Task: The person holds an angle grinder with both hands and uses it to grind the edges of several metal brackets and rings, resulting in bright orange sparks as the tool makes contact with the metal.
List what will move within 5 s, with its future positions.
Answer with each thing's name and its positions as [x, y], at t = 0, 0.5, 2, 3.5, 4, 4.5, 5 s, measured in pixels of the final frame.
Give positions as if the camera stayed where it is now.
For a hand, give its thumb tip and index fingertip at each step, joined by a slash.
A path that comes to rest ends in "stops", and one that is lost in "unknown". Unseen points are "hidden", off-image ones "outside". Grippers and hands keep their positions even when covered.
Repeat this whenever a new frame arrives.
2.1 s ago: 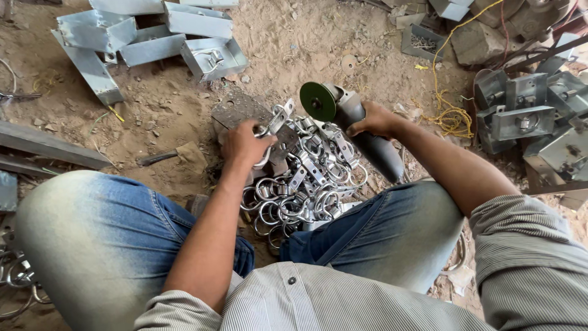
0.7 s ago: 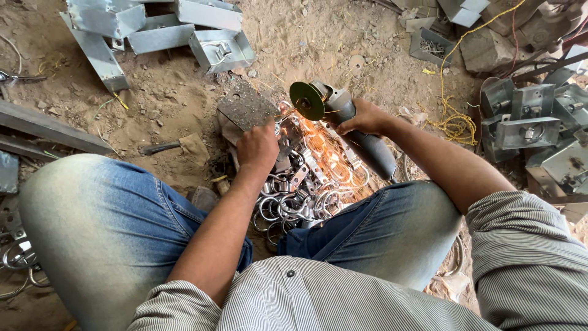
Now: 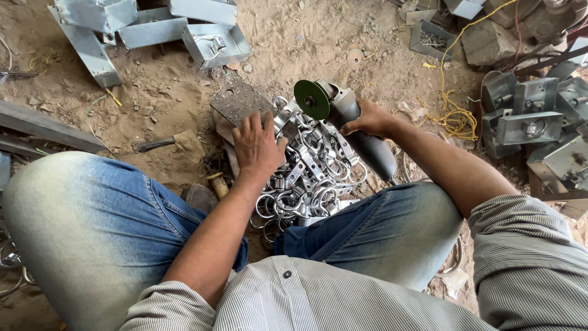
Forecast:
angle grinder with green disc: [350, 118] [347, 121] [344, 116] [343, 114] [346, 115] [338, 109] [342, 111]
right hand: [344, 134]/[350, 112] [343, 135]/[347, 115] [337, 133]/[343, 112] [338, 131]/[346, 109] [339, 132]/[345, 112] [333, 125]/[340, 104] [336, 129]/[343, 105]

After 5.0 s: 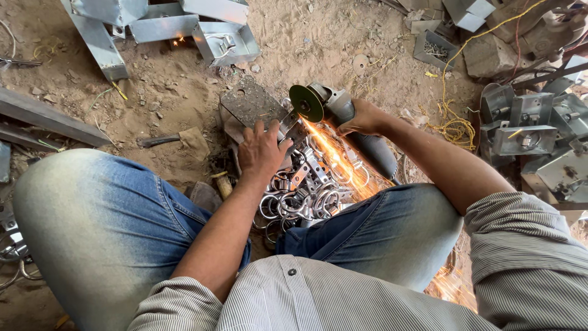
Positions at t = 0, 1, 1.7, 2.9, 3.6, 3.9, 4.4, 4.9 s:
angle grinder with green disc: [346, 117] [346, 118] [343, 114] [392, 116] [406, 105] [419, 103] [431, 115] [434, 114]
metal bracket with ring: [285, 128] [283, 128] [284, 128] [210, 111] [62, 235] hidden hidden hidden
left hand: [291, 145]/[274, 124] [291, 146]/[275, 124] [291, 146]/[275, 123] [205, 151]/[178, 114] [73, 254]/[41, 253] [32, 201]/outside [301, 201]/[302, 184] [294, 167]/[306, 153]
right hand: [340, 134]/[347, 111] [340, 133]/[349, 112] [337, 133]/[345, 112] [380, 126]/[393, 113] [394, 116]/[405, 100] [405, 116]/[413, 92] [416, 116]/[433, 96] [416, 115]/[435, 102]

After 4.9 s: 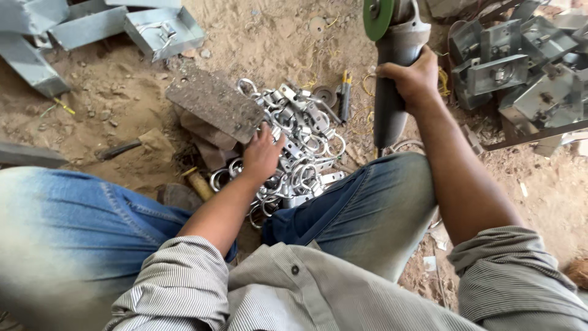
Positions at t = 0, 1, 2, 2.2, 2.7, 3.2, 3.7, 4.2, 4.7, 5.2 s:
angle grinder with green disc: [397, 63] [399, 64] [379, 63] [365, 57] [312, 68] [309, 79] stops
metal bracket with ring: hidden [236, 109] [229, 93] [232, 93] [233, 89] [232, 95] stops
left hand: [270, 150]/[280, 133] [226, 108]/[224, 106] [223, 129]/[216, 82] [235, 119]/[218, 84] [239, 109]/[219, 89] stops
right hand: [379, 68]/[396, 49] [381, 70]/[402, 53] [363, 73]/[383, 53] [351, 70]/[365, 46] [308, 88]/[306, 64] [308, 97]/[305, 75] stops

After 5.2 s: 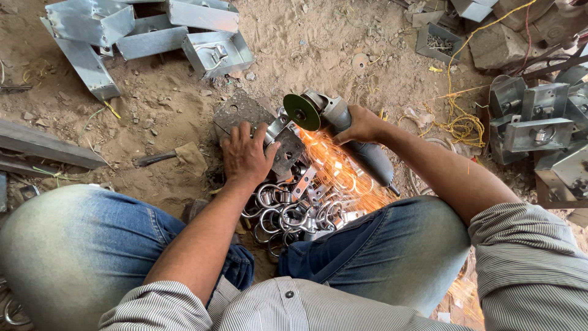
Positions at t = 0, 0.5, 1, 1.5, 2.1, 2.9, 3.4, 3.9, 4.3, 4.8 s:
right hand: [337, 142]/[343, 119] [334, 140]/[341, 115] [332, 138]/[339, 113] [338, 143]/[348, 118] [331, 133]/[335, 109] [334, 134]/[339, 113] [338, 143]/[346, 119] [341, 146]/[347, 119] [334, 138]/[341, 114] [342, 144]/[347, 122]

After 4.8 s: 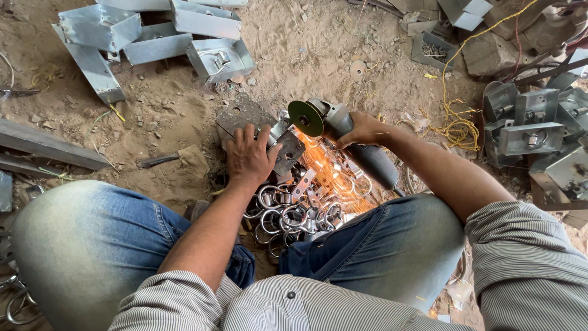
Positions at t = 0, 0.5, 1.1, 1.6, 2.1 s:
angle grinder with green disc: [346, 130] [333, 117] [354, 136] [345, 122] [339, 122]
right hand: [339, 146]/[343, 125] [328, 133]/[336, 111] [350, 150]/[354, 130] [340, 138]/[344, 118] [335, 138]/[339, 115]

